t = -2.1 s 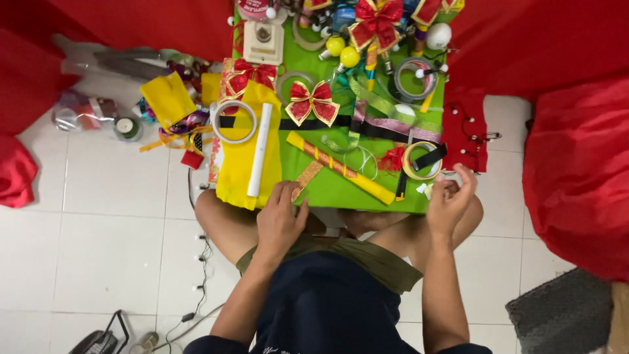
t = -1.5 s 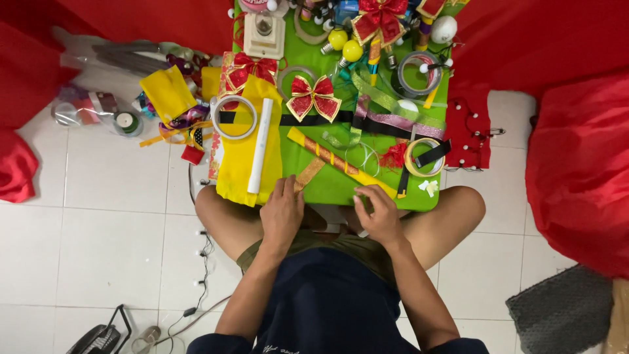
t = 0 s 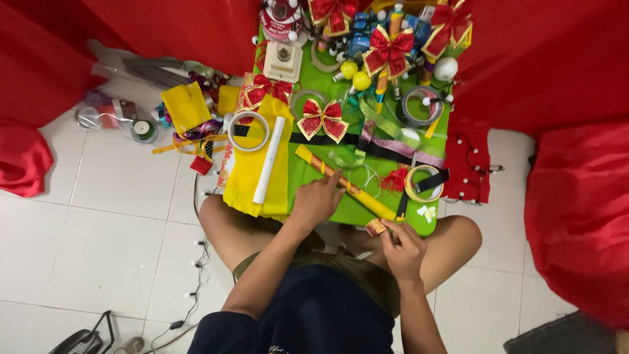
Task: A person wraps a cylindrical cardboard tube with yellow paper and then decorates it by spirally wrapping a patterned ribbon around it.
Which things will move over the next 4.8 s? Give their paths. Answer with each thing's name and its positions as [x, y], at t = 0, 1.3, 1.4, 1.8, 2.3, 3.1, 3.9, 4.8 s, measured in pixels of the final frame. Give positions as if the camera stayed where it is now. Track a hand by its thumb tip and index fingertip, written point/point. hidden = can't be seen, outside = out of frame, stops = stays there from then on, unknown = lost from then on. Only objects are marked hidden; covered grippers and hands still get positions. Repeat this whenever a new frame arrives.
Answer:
yellow paper-wrapped tube with orange spiral: [346, 184] [337, 190] [332, 192] [324, 201] [321, 205] [301, 198] [327, 236] [348, 226]
orange glitter ribbon strip: [376, 227] [366, 207] [363, 211] [376, 214] [390, 214] [352, 248] [379, 217] [365, 217]
left hand: [343, 192]/[341, 173] [328, 200]/[324, 183] [329, 206]/[332, 181] [330, 207]/[328, 194] [326, 207]/[324, 197] [307, 203]/[303, 188] [339, 238]/[333, 231] [347, 246]/[348, 221]
right hand: [385, 228]/[381, 219] [363, 228]/[378, 197] [361, 233]/[376, 199] [382, 225]/[387, 203] [396, 224]/[397, 215] [346, 263]/[352, 263] [374, 221]/[373, 227] [355, 231]/[364, 235]

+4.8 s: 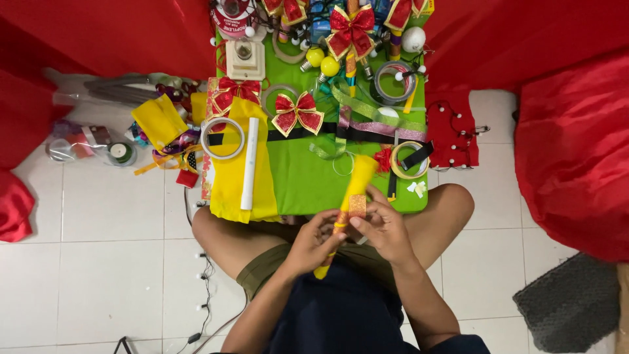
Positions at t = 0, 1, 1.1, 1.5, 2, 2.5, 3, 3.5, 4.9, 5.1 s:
yellow paper-wrapped tube with orange spiral: [343, 217] [325, 210] [324, 210] [321, 209] [326, 210] [321, 206] [318, 208] [317, 208] [313, 217] [313, 217]
orange glitter ribbon strip: [358, 206] [331, 219] [330, 219] [347, 243] [350, 195] [344, 206] [342, 203] [341, 204] [331, 211] [331, 211]
left hand: [346, 237]/[342, 212] [321, 223]/[324, 205] [323, 224]/[325, 205] [325, 221]/[323, 202] [329, 224]/[326, 206] [318, 217]/[317, 200] [319, 213]/[318, 205] [320, 211]/[318, 206] [309, 211]/[318, 213] [310, 211]/[319, 214]
right hand: [350, 222]/[360, 224] [339, 240]/[341, 234] [338, 238]/[342, 232] [365, 233]/[357, 231] [350, 194]/[352, 198] [348, 203]/[347, 205] [348, 202]/[345, 201] [348, 203]/[344, 201] [349, 208]/[353, 209] [348, 211]/[352, 208]

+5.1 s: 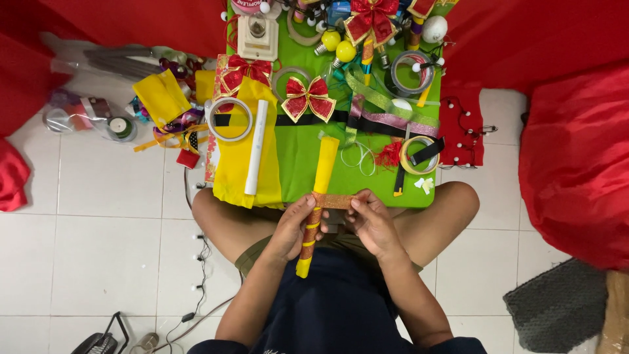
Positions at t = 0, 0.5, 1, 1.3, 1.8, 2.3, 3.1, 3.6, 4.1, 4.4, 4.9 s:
yellow paper-wrapped tube with orange spiral: [316, 206] [315, 207] [314, 207] [314, 205] [316, 228] [317, 231] [321, 237] [317, 237] [317, 230] stops
orange glitter ribbon strip: [335, 202] [336, 202] [333, 201] [333, 201] [318, 227] [330, 230] [337, 229] [340, 221] [337, 221] [337, 223] [328, 218]
left hand: [314, 200]/[323, 203] [313, 200]/[320, 204] [311, 199]/[321, 203] [311, 200]/[319, 204] [321, 237]/[320, 225] [332, 241]/[327, 228] [339, 248]/[331, 230] [335, 248]/[321, 230] [331, 235]/[324, 224] [333, 232]/[333, 226] [331, 235]/[330, 231]
right hand: [352, 202]/[357, 200] [354, 205]/[356, 194] [353, 204]/[354, 195] [352, 204]/[352, 194] [347, 233]/[344, 223] [340, 226]/[348, 206] [336, 218]/[348, 213] [341, 214]/[358, 199] [338, 229]/[353, 221] [338, 231]/[349, 226] [349, 231]/[350, 212]

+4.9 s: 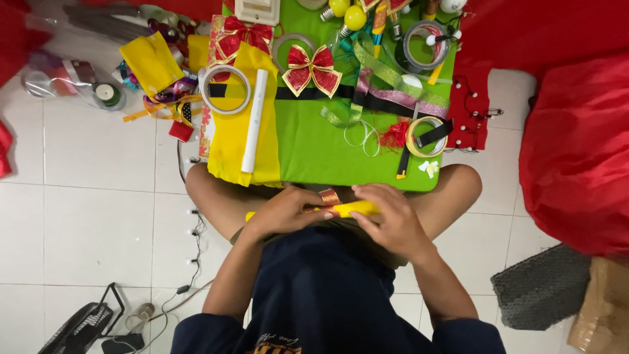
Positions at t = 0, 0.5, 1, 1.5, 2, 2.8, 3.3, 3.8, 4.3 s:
yellow paper-wrapped tube with orange spiral: [320, 211] [320, 206] [319, 205] [324, 197] stops
orange glitter ribbon strip: [329, 199] [326, 190] [325, 189] [327, 183] [330, 183] [331, 187] [336, 193] [336, 192] [332, 186]
left hand: [333, 217]/[331, 212] [333, 213]/[331, 210] [334, 208]/[329, 207] [337, 202]/[331, 200] [339, 200]/[334, 198] [337, 196]/[335, 200] [344, 204]/[331, 203] [340, 203]/[335, 201] [338, 202]/[336, 196]
right hand: [351, 213]/[353, 194] [342, 214]/[328, 211] [340, 209]/[329, 204] [342, 199]/[335, 196] [346, 196]/[340, 194] [347, 196]/[340, 191] [347, 199]/[342, 194] [348, 202]/[342, 194] [345, 201]/[333, 192]

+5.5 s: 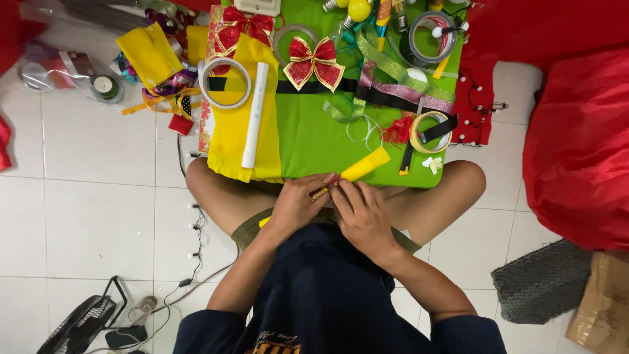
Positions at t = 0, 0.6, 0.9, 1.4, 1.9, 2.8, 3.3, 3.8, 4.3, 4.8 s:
yellow paper-wrapped tube with orange spiral: [324, 190] [325, 190] [325, 190] [325, 191] [321, 201] [321, 207] [322, 209] [325, 208] [326, 217] [326, 216]
orange glitter ribbon strip: [333, 180] [334, 181] [336, 183] [337, 186] [336, 196] [341, 202] [343, 206] [346, 209] [345, 217] [348, 216]
left hand: [333, 191]/[334, 190] [332, 191]/[336, 185] [332, 193]/[339, 180] [331, 193]/[341, 182] [333, 203]/[337, 191] [340, 222]/[343, 201] [340, 220]/[346, 202] [343, 218]/[356, 203] [341, 227]/[355, 211] [343, 225]/[359, 208]
right hand: [337, 201]/[332, 186] [342, 201]/[332, 186] [339, 199]/[333, 189] [337, 203]/[334, 194] [348, 207]/[350, 186] [353, 209]/[352, 198] [359, 215]/[361, 206] [359, 215]/[357, 205] [357, 224]/[357, 206] [358, 225]/[357, 212]

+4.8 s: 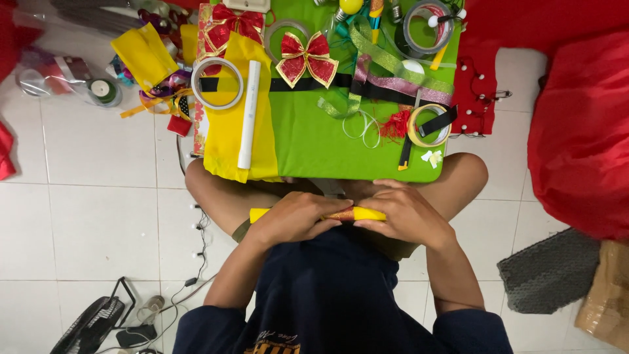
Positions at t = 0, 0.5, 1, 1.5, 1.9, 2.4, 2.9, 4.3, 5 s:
yellow paper-wrapped tube with orange spiral: [324, 214] [326, 215] [324, 216] [324, 216] [325, 211] [333, 163] [318, 123] [314, 123] [309, 125]
orange glitter ribbon strip: [346, 214] [347, 215] [349, 215] [352, 214] [354, 195] [357, 173] [330, 150] [325, 148] [323, 151]
left hand: [341, 224]/[357, 205] [342, 224]/[358, 209] [343, 222]/[356, 210] [349, 222]/[358, 210] [342, 221]/[362, 205] [313, 193]/[311, 183] [332, 154]/[313, 121] [319, 146]/[310, 115] [317, 148]/[308, 117]
right hand: [357, 223]/[355, 209] [356, 224]/[355, 211] [359, 224]/[355, 210] [363, 223]/[357, 211] [363, 222]/[359, 209] [363, 187]/[370, 172] [325, 168]/[339, 154] [325, 167]/[333, 153] [322, 170]/[328, 154]

